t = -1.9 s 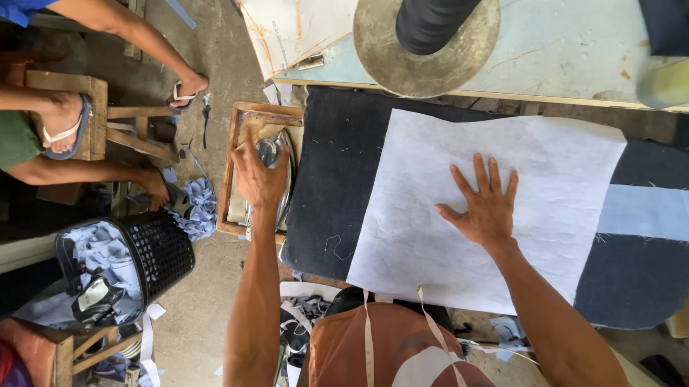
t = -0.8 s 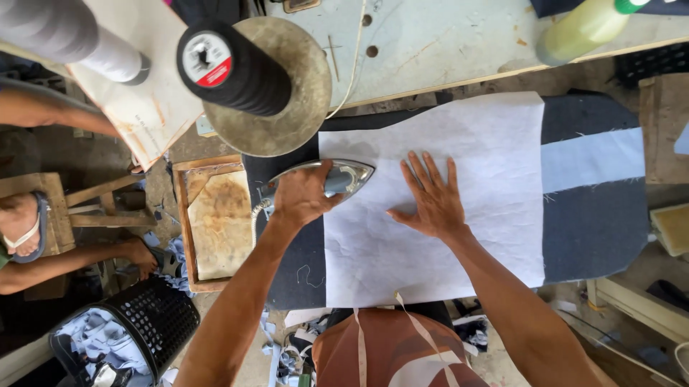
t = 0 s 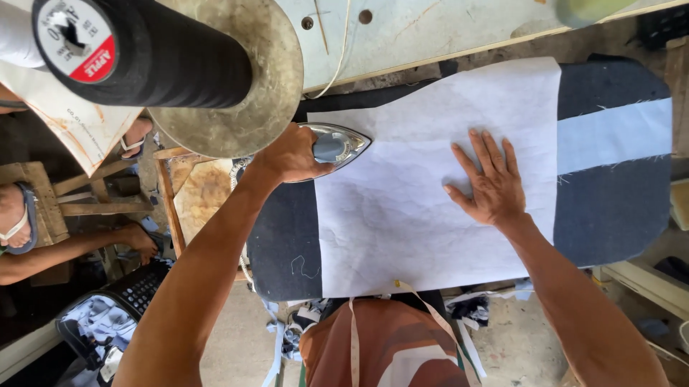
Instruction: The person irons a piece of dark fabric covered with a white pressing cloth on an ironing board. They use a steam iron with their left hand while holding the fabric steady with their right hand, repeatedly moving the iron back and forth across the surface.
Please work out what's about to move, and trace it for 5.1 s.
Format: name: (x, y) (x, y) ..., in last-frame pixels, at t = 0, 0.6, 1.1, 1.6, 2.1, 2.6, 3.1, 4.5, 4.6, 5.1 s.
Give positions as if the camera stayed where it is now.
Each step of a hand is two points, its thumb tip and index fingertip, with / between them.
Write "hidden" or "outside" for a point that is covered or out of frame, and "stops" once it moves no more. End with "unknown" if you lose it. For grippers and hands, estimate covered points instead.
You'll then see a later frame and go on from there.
blue and chrome steam iron: (310, 151) (316, 169) (318, 151) (321, 158) (321, 169) (321, 153) (327, 167) (344, 161) (351, 164) (376, 175)
left hand: (333, 168)/(315, 162) (333, 192)/(318, 180) (332, 176)/(316, 162) (340, 180)/(316, 171) (347, 190)/(323, 182) (345, 173)/(319, 162) (349, 187)/(327, 175) (365, 193)/(349, 175) (370, 195)/(354, 180) (380, 216)/(372, 199)

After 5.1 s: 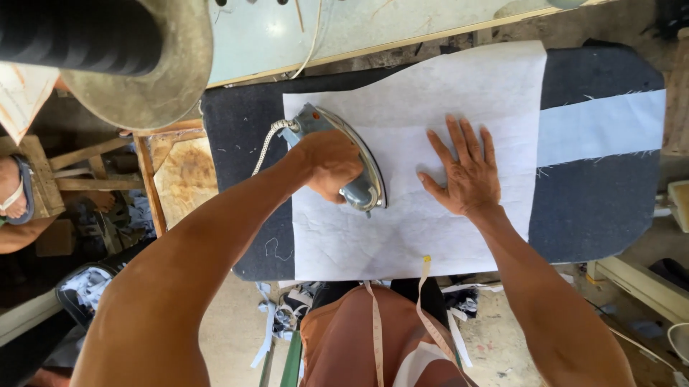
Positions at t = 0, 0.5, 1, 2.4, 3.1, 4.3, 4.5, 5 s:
blue and chrome steam iron: (341, 158) (343, 165) (338, 159) (308, 137) (342, 174) (264, 133) (274, 137) (308, 143)
left hand: (343, 200)/(337, 183) (332, 209)/(331, 188) (330, 200)/(321, 185) (315, 170)/(295, 157) (359, 218)/(336, 196) (294, 157)/(266, 144) (294, 166)/(267, 154) (340, 176)/(314, 158)

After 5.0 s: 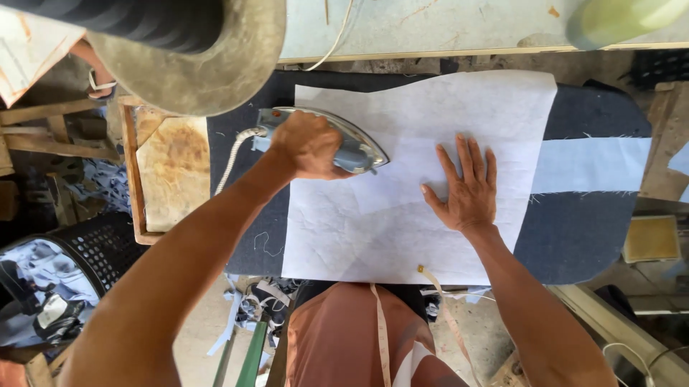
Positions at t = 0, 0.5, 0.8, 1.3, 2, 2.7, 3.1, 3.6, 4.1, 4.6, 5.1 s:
blue and chrome steam iron: (321, 141) (335, 146) (296, 136) (272, 124) (326, 127) (376, 134) (411, 139) (451, 139) (484, 137) (491, 135) (493, 153)
left hand: (350, 179)/(324, 157) (369, 179)/(349, 159) (324, 169)/(298, 148) (292, 153)/(268, 134) (350, 159)/(323, 145) (404, 168)/(377, 149) (442, 170)/(412, 155) (482, 167)/(451, 155) (514, 162)/(483, 151) (532, 156)/(492, 147) (532, 175)/(493, 166)
right hand: (423, 186)/(438, 146) (421, 187)/(438, 146) (421, 187)/(439, 147) (423, 187)/(438, 147) (422, 187)/(437, 148) (456, 177)/(470, 142) (483, 179)/(506, 135) (513, 180)/(539, 129) (538, 181)/(583, 145) (525, 221)/(534, 203) (523, 228)/(534, 213)

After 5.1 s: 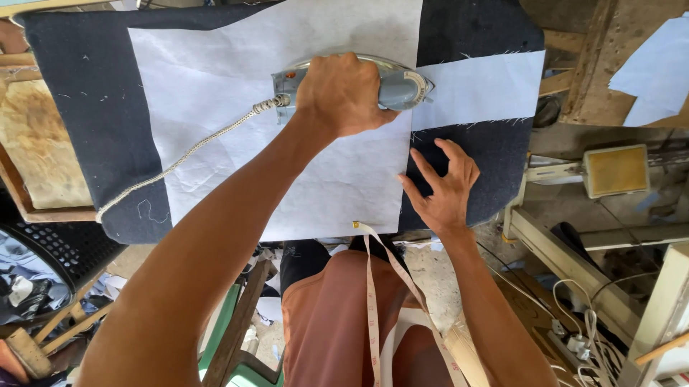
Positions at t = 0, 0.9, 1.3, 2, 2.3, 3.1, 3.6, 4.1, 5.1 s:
blue and chrome steam iron: (351, 87) (354, 118) (359, 100) (347, 117) (351, 113) (375, 66) (378, 91) (377, 112) (392, 83)
left hand: (400, 109)/(354, 104) (393, 148)/(366, 137) (405, 121)/(371, 110) (386, 143)/(349, 137) (387, 147)/(358, 132) (426, 83)/(388, 71) (424, 112)/(392, 97) (412, 151)/(385, 128) (437, 92)/(400, 83)
right hand: (400, 172)/(411, 154) (475, 166)/(494, 180) (477, 173)/(492, 181) (476, 170)/(492, 181) (474, 168)/(493, 182) (479, 169)/(492, 182) (478, 170)/(491, 182) (474, 172)/(491, 184) (480, 171)/(494, 182)

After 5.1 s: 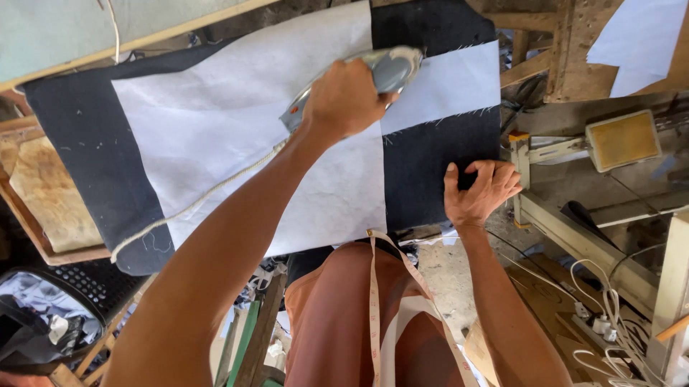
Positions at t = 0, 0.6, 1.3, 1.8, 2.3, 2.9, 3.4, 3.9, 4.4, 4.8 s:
blue and chrome steam iron: (352, 92) (320, 116) (257, 155) (213, 183) (208, 186) (239, 143) (227, 159) (198, 184) (213, 170) (237, 152)
left hand: (396, 95)/(360, 91) (358, 129)/(332, 123) (287, 175)/(272, 169) (241, 203)/(224, 196) (229, 205)/(210, 204) (270, 154)/(245, 156) (256, 175)/(238, 171) (217, 201)/(199, 199) (240, 193)/(220, 194) (268, 174)/(250, 170)
right hand: (454, 163)/(471, 172) (453, 153)/(458, 155) (360, 124)/(361, 108) (357, 123)/(358, 109) (356, 120)/(357, 108) stops

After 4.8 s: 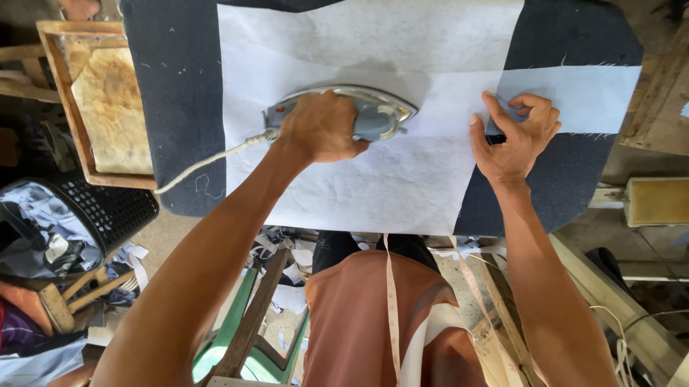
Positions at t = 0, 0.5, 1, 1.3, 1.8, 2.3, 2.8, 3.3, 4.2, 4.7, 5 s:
blue and chrome steam iron: (340, 115) (346, 116) (288, 136) (297, 138) (360, 118) (423, 100) (446, 115) (479, 87) (471, 138) (485, 85) (484, 75)
left hand: (367, 145)/(345, 137) (369, 145)/(344, 142) (296, 160)/(281, 160) (310, 163)/(288, 163) (383, 146)/(364, 142) (441, 131)/(418, 124) (462, 148)/(436, 141) (496, 123)/(471, 111) (470, 181)/(456, 164) (475, 130)/(461, 111) (472, 125)/(455, 89)
right hand: (477, 111)/(481, 99) (476, 110)/(480, 98) (476, 107)/(480, 96) (478, 107)/(482, 95) (487, 108)/(487, 97) (586, 168)/(572, 165) (581, 161)/(587, 169) (570, 160)/(582, 172) (570, 160)/(582, 175) (573, 163)/(584, 176) (582, 164)/(587, 176)

